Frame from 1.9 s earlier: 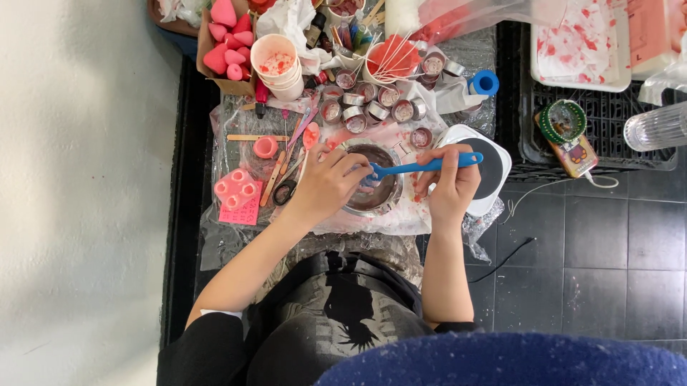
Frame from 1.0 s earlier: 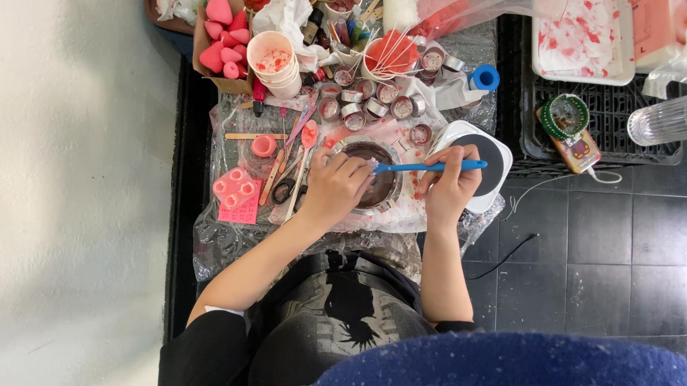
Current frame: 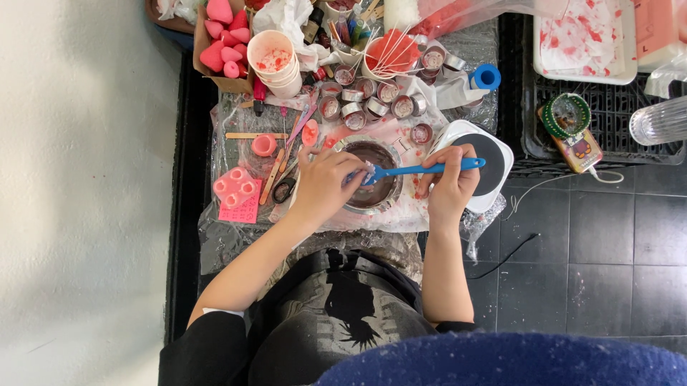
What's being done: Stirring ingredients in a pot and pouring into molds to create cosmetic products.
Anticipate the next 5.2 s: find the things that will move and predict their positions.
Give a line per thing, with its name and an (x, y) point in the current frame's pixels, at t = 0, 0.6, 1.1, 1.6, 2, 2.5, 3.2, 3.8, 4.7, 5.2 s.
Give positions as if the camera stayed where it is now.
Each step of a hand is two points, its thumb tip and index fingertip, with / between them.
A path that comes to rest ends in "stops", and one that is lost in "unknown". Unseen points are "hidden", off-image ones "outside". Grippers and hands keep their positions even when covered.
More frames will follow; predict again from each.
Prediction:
left hand: (364, 174)/(362, 170) (368, 185)/(363, 179) (367, 188)/(368, 177) (367, 186)/(355, 183) (368, 185)/(363, 178) (369, 175)/(364, 172) (368, 181)/(365, 171) (365, 181)/(364, 172) (361, 177)/(361, 171) (369, 179)/(369, 171)
right hand: (460, 148)/(445, 161) (453, 152)/(441, 164) (460, 153)/(446, 165) (470, 157)/(452, 166) (465, 162)/(454, 155) (462, 171)/(448, 171) (459, 174)/(444, 174) (463, 169)/(451, 170) (477, 180)/(463, 189) (472, 183)/(456, 191)

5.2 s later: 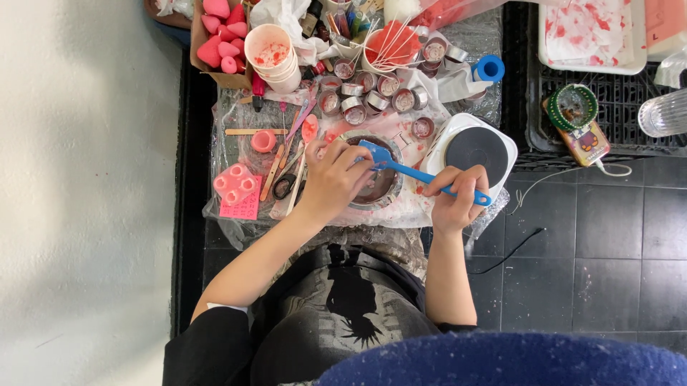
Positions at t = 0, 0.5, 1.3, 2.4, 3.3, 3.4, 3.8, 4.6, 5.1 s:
blue silicone spatula: (421, 176) (421, 175) (433, 179) (414, 184) (416, 178) (415, 178) (401, 183) (412, 161) (412, 161)
left hand: (370, 174)/(369, 166) (366, 182)/(364, 176) (353, 176)/(356, 172) (346, 179)/(354, 169) (338, 207)/(321, 168) (336, 195)/(326, 171) (345, 190)/(339, 177) (341, 184)/(357, 158) (368, 205)/(360, 158)
right hand: (474, 178)/(458, 186) (475, 176)/(460, 184) (486, 179)/(473, 184) (444, 174)/(433, 178) (452, 174)/(440, 177) (451, 172)/(439, 177) (442, 180)/(432, 182) (398, 198)/(401, 189) (413, 165)/(369, 149)

